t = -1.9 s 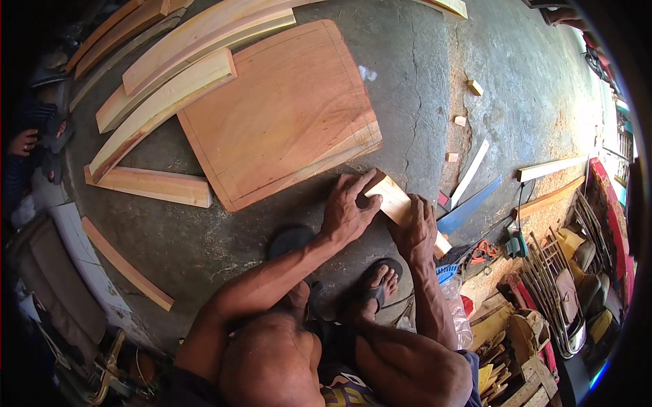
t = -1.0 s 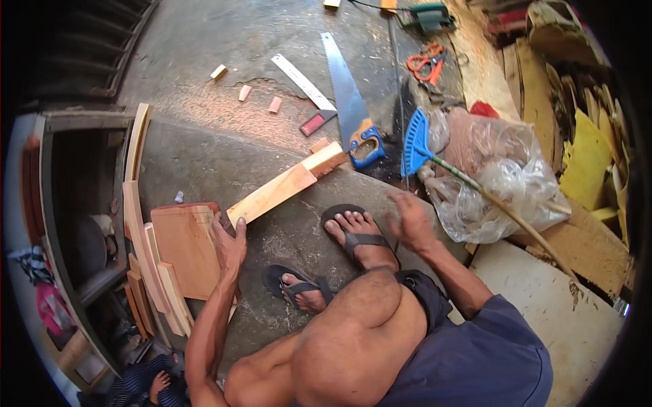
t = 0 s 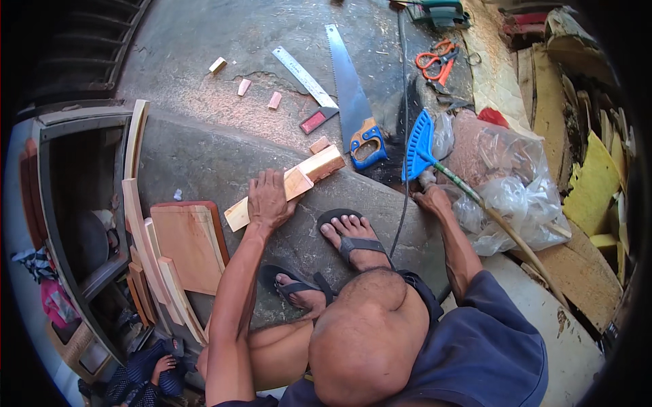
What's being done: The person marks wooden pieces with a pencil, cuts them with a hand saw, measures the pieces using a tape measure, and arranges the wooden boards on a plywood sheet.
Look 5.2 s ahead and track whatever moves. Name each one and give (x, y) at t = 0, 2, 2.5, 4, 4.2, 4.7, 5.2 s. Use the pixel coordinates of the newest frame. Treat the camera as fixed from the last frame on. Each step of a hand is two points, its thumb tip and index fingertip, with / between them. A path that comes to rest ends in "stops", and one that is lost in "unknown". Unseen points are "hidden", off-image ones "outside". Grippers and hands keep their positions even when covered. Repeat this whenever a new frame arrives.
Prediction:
short wooden block with a reddish edge: (285, 187) (252, 141) (227, 144) (232, 138) stops
hand saw with blue handle: (352, 100) (357, 96) (347, 101) (261, 140) (265, 152) (250, 132) (264, 153)
left hand: (298, 194)/(281, 174) (266, 150)/(246, 133) (246, 144)/(225, 127) (247, 145)/(227, 130) (244, 143)/(225, 129) stops
right hand: (417, 193)/(426, 191) (371, 143)/(384, 138) (371, 158)/(396, 157) (324, 189)/(330, 185) (330, 199)/(337, 195) (311, 176)/(317, 171) (330, 197)/(333, 189)

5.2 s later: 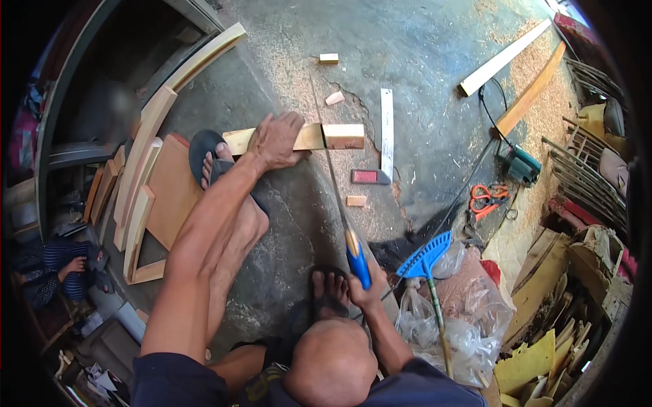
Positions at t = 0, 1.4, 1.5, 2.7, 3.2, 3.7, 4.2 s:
short wooden block with a reddish edge: (295, 137) (336, 106) (331, 104) (287, 112) (288, 121) stops
hand saw with blue handle: (338, 198) (422, 177) (413, 171) (371, 128) (323, 150) (320, 164) (330, 183)
left hand: (307, 149)/(301, 124) (284, 99)/(294, 81) (323, 99)/(339, 91) (292, 127)/(283, 106) (296, 112)/(288, 114) (300, 116)/(291, 119) (296, 117)/(287, 119)
right hand: (349, 260)/(355, 255) (415, 253)/(422, 259) (410, 254)/(416, 260) (398, 215)/(416, 200) (350, 240)/(368, 236) (339, 260)/(356, 251) (355, 273)/(366, 260)

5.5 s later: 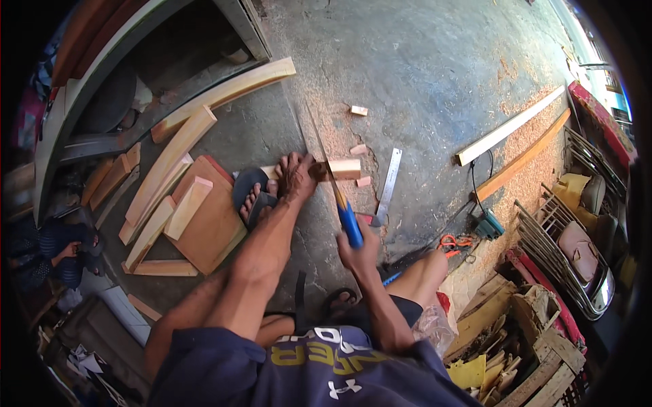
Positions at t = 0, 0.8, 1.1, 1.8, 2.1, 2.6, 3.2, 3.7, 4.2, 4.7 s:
short wooden block with a reddish edge: (311, 172) (306, 173) (296, 172) (291, 174) (292, 175) (294, 173) (304, 171) (292, 175) (294, 175) (298, 173)
hand saw with blue handle: (334, 183) (327, 181) (338, 242) (345, 273) (331, 233) (347, 272) (328, 188) (337, 253) (345, 266) (334, 221)
left hand: (310, 169)/(305, 163) (313, 166)/(307, 162) (303, 169)/(297, 162) (298, 168)/(293, 164) (298, 171)/(294, 165) (297, 168)/(292, 162) (305, 168)/(300, 161) (297, 170)/(291, 164) stops
right hand: (340, 253)/(348, 242) (339, 247)/(348, 238) (345, 300)/(355, 286) (347, 318)/(356, 303) (338, 277)/(344, 266) (353, 320)/(358, 308) (337, 254)/(344, 243) (341, 297)/(348, 291) (347, 314)/(354, 305) (340, 286)/(349, 277)

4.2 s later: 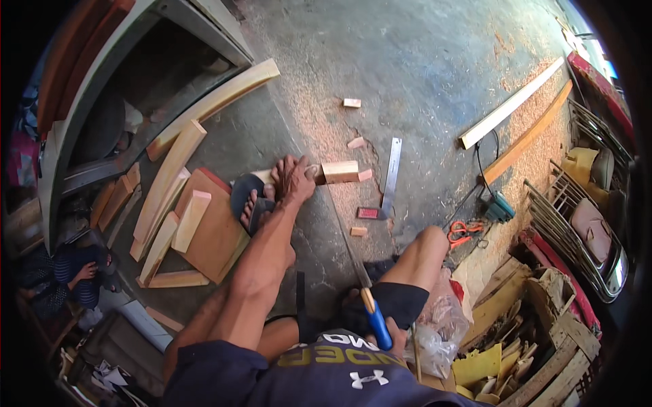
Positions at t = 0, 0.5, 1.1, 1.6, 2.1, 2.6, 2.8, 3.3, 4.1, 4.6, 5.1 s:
short wooden block with a reddish edge: (307, 175) (310, 173) (302, 172) (300, 171) (312, 172) (286, 179) (286, 179) (293, 171) (340, 246) (203, 290) (206, 300)
hand saw with blue handle: (359, 267) (347, 221) (357, 267) (363, 266) (342, 192) (339, 207) (384, 202) (414, 167) hidden hidden hidden
pale flat wooden plank: (164, 318) (164, 318) (164, 318) (164, 318) (164, 318) (164, 318) (164, 318) (164, 318) (164, 318) (186, 345) (189, 339)
left hand: (311, 169)/(306, 164) (310, 167)/(306, 163) (306, 168)/(300, 164) (308, 167)/(302, 162) (313, 166)/(306, 162) (307, 166)/(302, 161) (301, 164)/(295, 159) (315, 184)/(314, 160) (179, 300)/(177, 296) (219, 318)/(218, 323) (227, 320)/(219, 329)
right hand: (362, 313)/(369, 304) (355, 286)/(364, 276) (355, 310)/(364, 289) (361, 312)/(369, 302) (340, 257)/(352, 237) (346, 272)/(357, 255) (386, 264)/(398, 252) (364, 241)/(369, 226) (333, 264)/(337, 249) (205, 299)/(212, 293) (216, 306)/(201, 308)

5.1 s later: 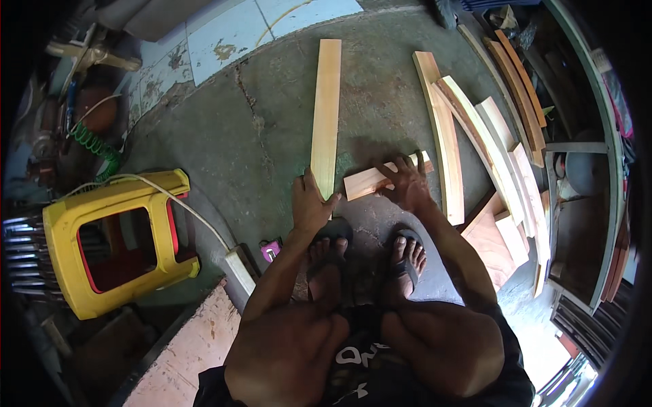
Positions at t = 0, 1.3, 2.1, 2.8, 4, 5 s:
short wooden block with a reddish edge: (387, 176) (373, 177) stops
pale flat wooden plank: (326, 120) (348, 109) (361, 112) (354, 121) (316, 125) (316, 125)
pinkish curved wooden plank: (442, 132) (438, 136) (432, 144) (434, 147) (413, 122) (413, 122)
pink tape measure: (270, 250) (270, 250) (270, 250) (270, 250) (276, 253) (285, 226)
left hand: (337, 195)/(309, 168) (335, 191)/(313, 162) (332, 194)/(309, 166) (332, 206)/(315, 176) (281, 248)/(261, 229) (299, 232)/(299, 226)
right hand: (377, 192)/(374, 160) (437, 190)/(446, 181) (435, 201)/(444, 192) (435, 201)/(445, 189) (457, 144)/(461, 131) (425, 209)/(422, 211)

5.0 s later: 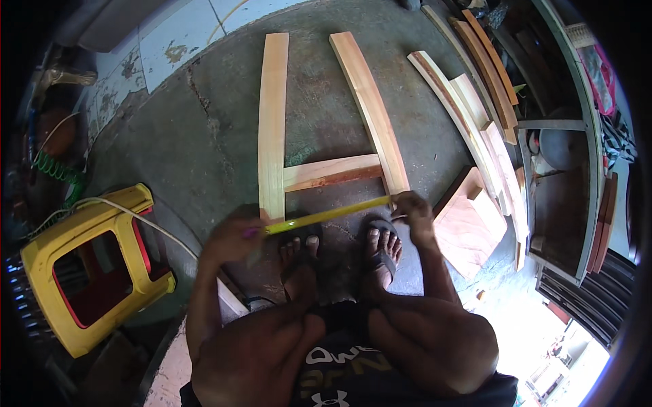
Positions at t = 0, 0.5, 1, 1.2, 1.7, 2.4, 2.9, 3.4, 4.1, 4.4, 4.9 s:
short wooden block with a reddish edge: (332, 172) (332, 172) (332, 172) (332, 172) (332, 172) (332, 172) (332, 172) (332, 172) (353, 159) (327, 177) (333, 179)
pale flat wooden plank: (272, 124) (272, 124) (272, 124) (272, 124) (272, 124) (272, 124) (276, 108) (272, 111) (276, 126) (276, 126) (270, 119)
pink tape measure: (250, 233) (238, 218) (241, 216) (242, 218) (235, 200) (215, 222) (230, 256) stops
left hand: (266, 235)/(266, 229) (250, 214)/(248, 210) (252, 213)/(250, 210) (252, 215)/(249, 213) (252, 209)/(251, 204) (221, 203)/(202, 200) (297, 196)/(285, 165) (293, 188)/(268, 157) (323, 191)/(316, 161) (338, 220)/(342, 198) (286, 200)/(263, 178)
right hand: (395, 199)/(392, 201) (413, 191)/(411, 192) (414, 190)/(412, 192) (414, 192)/(413, 192) (421, 186)/(417, 190) (428, 112)/(431, 86) (383, 199)/(407, 158) (381, 197)/(405, 161) (381, 200)/(411, 159) (339, 212)/(346, 163) (339, 194)/(328, 164)

